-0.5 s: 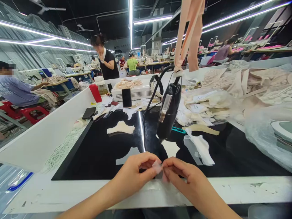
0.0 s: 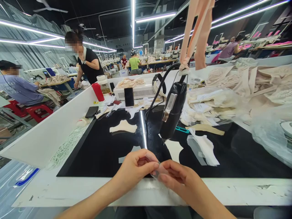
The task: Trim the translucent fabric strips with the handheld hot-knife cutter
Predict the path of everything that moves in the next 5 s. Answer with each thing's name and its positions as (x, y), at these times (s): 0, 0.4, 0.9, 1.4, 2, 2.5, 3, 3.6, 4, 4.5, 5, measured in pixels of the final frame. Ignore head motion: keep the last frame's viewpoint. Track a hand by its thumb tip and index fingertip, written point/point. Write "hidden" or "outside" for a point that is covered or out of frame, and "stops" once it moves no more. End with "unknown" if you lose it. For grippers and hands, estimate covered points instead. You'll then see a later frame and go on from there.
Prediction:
translucent fabric strip: (158, 171) (157, 167) (157, 163) (156, 159) (154, 160) (152, 171) (148, 185) (145, 168) (143, 158) (140, 155) (140, 157)
left hand: (161, 164)/(157, 166) (152, 158)/(146, 161) (149, 156)/(144, 159) (147, 155)/(143, 158) (143, 157)/(137, 163) (142, 155)/(137, 162) (141, 178)/(137, 182) (146, 162)/(143, 163) (140, 153)/(138, 157) (135, 153)/(134, 154) (135, 156)/(135, 160)
right hand: (158, 172)/(159, 178) (166, 169)/(165, 174) (169, 164)/(169, 170) (169, 161)/(169, 166) (170, 160)/(172, 170) (161, 188)/(169, 193) (158, 170)/(152, 176) (145, 156)/(148, 167) (147, 157)/(150, 162) (146, 157)/(141, 153) (147, 159)/(142, 154)

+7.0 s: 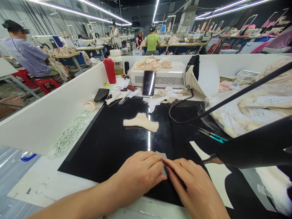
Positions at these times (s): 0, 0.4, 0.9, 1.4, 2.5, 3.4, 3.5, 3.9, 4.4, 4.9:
translucent fabric strip: (162, 159) (164, 163) (169, 170) (170, 171) (170, 171) (169, 169) stops
black hot-knife cutter: (267, 146) (267, 146) (267, 146) outside (249, 118) (229, 115) (225, 114) (238, 112) (226, 114) hidden
right hand: (170, 171)/(163, 161) (171, 172)/(164, 161) (206, 177)/(198, 162) (275, 127)/(282, 99) (191, 121)/(206, 115) (183, 119)/(196, 114) (181, 118)/(193, 112) (188, 118)/(199, 110) (180, 120)/(196, 113) (249, 168)/(265, 139)

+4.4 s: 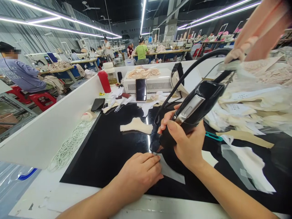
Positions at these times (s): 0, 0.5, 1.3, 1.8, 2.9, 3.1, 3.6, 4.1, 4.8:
translucent fabric strip: (165, 167) (165, 167) (176, 179) (178, 181) (171, 172) (172, 174) (169, 173) (169, 174) (147, 170)
black hot-knife cutter: (192, 112) (268, 135) (268, 142) (262, 147) (278, 149) (280, 148) (275, 148) (267, 148) (208, 132)
left hand: (164, 176)/(162, 167) (163, 176)/(162, 168) (177, 180)/(178, 179) (178, 182)/(179, 179) (174, 180)/(178, 176) (173, 183)/(177, 177) (175, 186)/(179, 180) (176, 187)/(180, 181) (140, 176)/(141, 169)
right hand: (164, 120)/(177, 113) (212, 150)/(223, 128) (224, 152)/(232, 139) (215, 156)/(228, 140) (221, 158)/(232, 144) (227, 160)/(230, 150) (212, 156)/(232, 147) (208, 155)/(226, 145) (165, 153)/(178, 131)

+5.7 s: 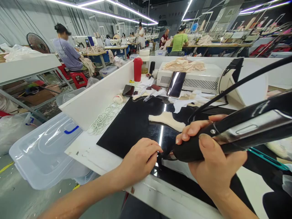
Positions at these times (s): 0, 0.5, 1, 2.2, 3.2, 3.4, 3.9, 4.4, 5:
translucent fabric strip: (172, 165) (174, 165) (186, 167) (188, 166) (185, 165) (184, 165) (187, 160) (180, 153) (177, 163)
black hot-knife cutter: (246, 130) (251, 130) outside (282, 133) (281, 156) (274, 156) outside outside outside
left hand: (155, 153)/(164, 154) (155, 153)/(165, 154) (156, 160)/(168, 165) (182, 186)/(194, 156) (182, 189)/(194, 157) (183, 189)/(197, 157) (175, 171)/(171, 168) (161, 137)/(166, 141) (184, 179)/(189, 158)
right hand: (196, 131)/(213, 120) (193, 134)/(209, 122) (267, 167)/(282, 142) (231, 133)/(250, 120) (243, 155)/(256, 133) (237, 158)/(249, 136) (272, 149)/(288, 129) (281, 148)/outside (236, 136)/(257, 125)

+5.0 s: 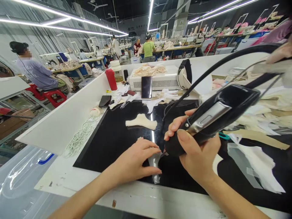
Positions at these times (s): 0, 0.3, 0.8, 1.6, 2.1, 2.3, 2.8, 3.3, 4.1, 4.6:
translucent fabric strip: (155, 162) (155, 164) (156, 165) (157, 166) (159, 157) (160, 154) (161, 161) (160, 163) (162, 158) (162, 159)
black hot-knife cutter: (214, 116) (213, 119) (208, 129) (197, 152) (207, 145) (219, 135) (209, 128) (205, 138) (210, 131) (208, 130)
left hand: (162, 175)/(163, 154) (161, 188)/(164, 157) (162, 186)/(165, 157) (164, 188)/(166, 157) (159, 169)/(160, 154) (155, 160)/(158, 162) (159, 170)/(164, 160) (160, 173)/(166, 161) (158, 176)/(165, 170) (158, 178)/(165, 165)
right hand: (174, 128)/(188, 116) (174, 130)/(186, 117) (176, 136)/(186, 121) (181, 157)/(191, 132) (187, 151)/(197, 128) (196, 136)/(210, 119) (180, 134)/(193, 117) (178, 145)/(192, 123) (179, 137)/(194, 120) (176, 137)/(190, 119)

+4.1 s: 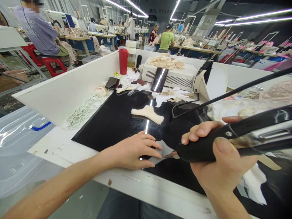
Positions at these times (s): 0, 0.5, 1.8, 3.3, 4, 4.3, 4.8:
translucent fabric strip: (162, 151) (162, 152) (164, 154) (163, 156) (166, 156) stops
black hot-knife cutter: (251, 135) (249, 134) (250, 141) (269, 146) outside outside outside
left hand: (155, 166)/(163, 163) (155, 168)/(164, 158) (155, 172)/(164, 161) (157, 176)/(162, 165) (159, 177)/(168, 165) (158, 176)/(167, 165) (157, 175)/(166, 165)
right hand: (207, 134)/(227, 120) (203, 134)/(223, 119) (209, 142)/(224, 125) (225, 146)/(238, 128) (224, 143)/(239, 132) (240, 142)/(256, 132) (241, 146)/(254, 133)

